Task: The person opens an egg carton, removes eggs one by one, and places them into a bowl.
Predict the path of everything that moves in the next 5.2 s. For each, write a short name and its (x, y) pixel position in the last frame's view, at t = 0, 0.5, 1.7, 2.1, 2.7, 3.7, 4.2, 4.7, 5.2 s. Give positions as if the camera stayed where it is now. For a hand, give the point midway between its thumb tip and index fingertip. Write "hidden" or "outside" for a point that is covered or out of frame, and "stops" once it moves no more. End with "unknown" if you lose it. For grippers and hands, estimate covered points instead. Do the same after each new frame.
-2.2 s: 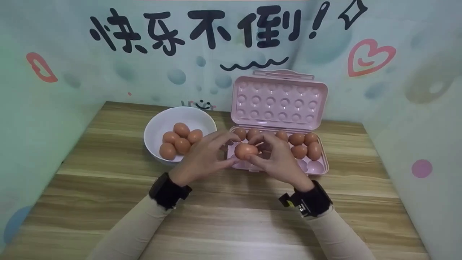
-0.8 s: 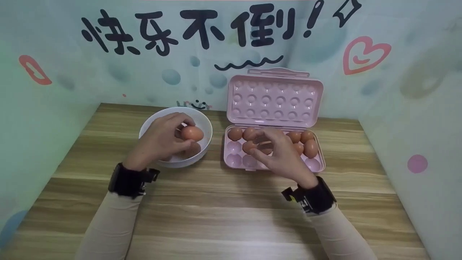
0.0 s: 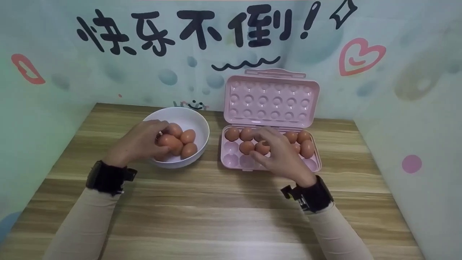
left hand: (172, 137) (168, 141) (172, 147) (182, 142) (219, 148) (232, 152) (237, 143) (243, 146) (241, 147)

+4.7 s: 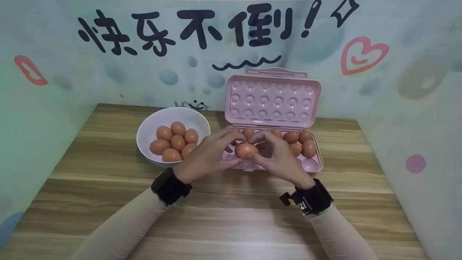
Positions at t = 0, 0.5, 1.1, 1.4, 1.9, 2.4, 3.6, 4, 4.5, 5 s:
brown egg: (245, 151) (241, 152) (201, 135) (180, 138) (160, 145) hidden hidden hidden (158, 154) (158, 154)
left hand: (244, 145) (241, 146) (202, 131) (180, 134) (162, 141) unknown
right hand: (246, 144) (245, 145) (256, 138) (256, 138) (257, 140) (256, 140) (259, 140) (260, 143) (258, 145) (259, 149)

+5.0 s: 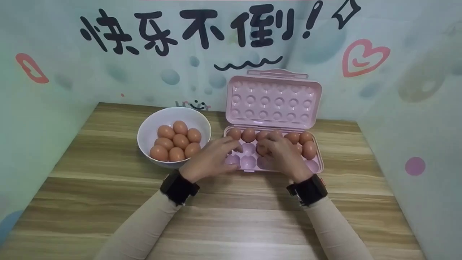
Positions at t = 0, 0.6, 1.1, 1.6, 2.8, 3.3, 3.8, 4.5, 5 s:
brown egg: (263, 148) (260, 142) (249, 147) (242, 148) (181, 137) (170, 140) stops
left hand: (240, 153) (241, 143) (247, 144) (245, 142) (183, 133) (176, 135) (171, 136) (194, 130) (230, 143)
right hand: (260, 149) (258, 137) (250, 141) (249, 141) (256, 138) (255, 138) (255, 139) (268, 137) (276, 141)

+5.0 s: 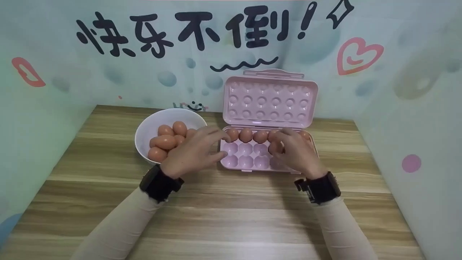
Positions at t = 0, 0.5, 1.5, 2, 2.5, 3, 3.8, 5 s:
brown egg: (275, 148) (275, 148) (275, 149) (276, 148) (272, 144) (254, 146) (236, 143) (176, 146)
left hand: (226, 143) (237, 151) (240, 155) (239, 153) (242, 145) (247, 143) (237, 138) (179, 142)
right hand: (273, 141) (275, 149) (276, 149) (273, 146) (268, 139) (252, 141) (253, 140) (270, 139)

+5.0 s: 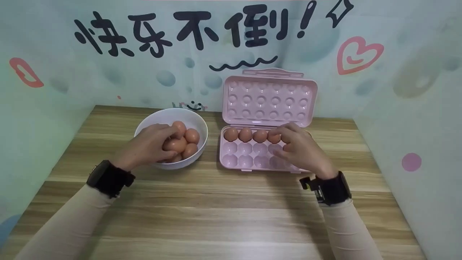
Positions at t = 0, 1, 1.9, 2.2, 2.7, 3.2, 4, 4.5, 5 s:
brown egg: (175, 145) (176, 150) (176, 153) stops
brown egg: hidden (290, 149) (290, 149) (290, 149) (290, 149) (290, 148) (273, 141) (257, 150) (251, 153)
left hand: (178, 141) (179, 144) (221, 143) (235, 147) (237, 151) (239, 153) (245, 145) (252, 148) (251, 148)
right hand: (269, 139) (282, 141) (287, 143) (287, 145) (289, 147) (290, 143) (268, 137) (254, 144) (251, 148)

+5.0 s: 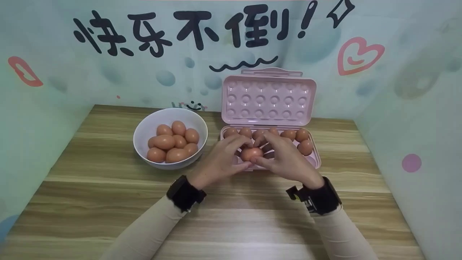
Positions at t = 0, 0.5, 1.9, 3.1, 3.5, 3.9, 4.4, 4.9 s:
brown egg: (251, 155) (222, 141) (148, 142) hidden (147, 142) stops
left hand: (251, 149) (221, 136) (147, 137) (190, 132) (220, 138) (236, 147) (241, 154) (241, 154)
right hand: (251, 149) (262, 141) (277, 140) (297, 136) (298, 138) (300, 145) (305, 149) (304, 147)

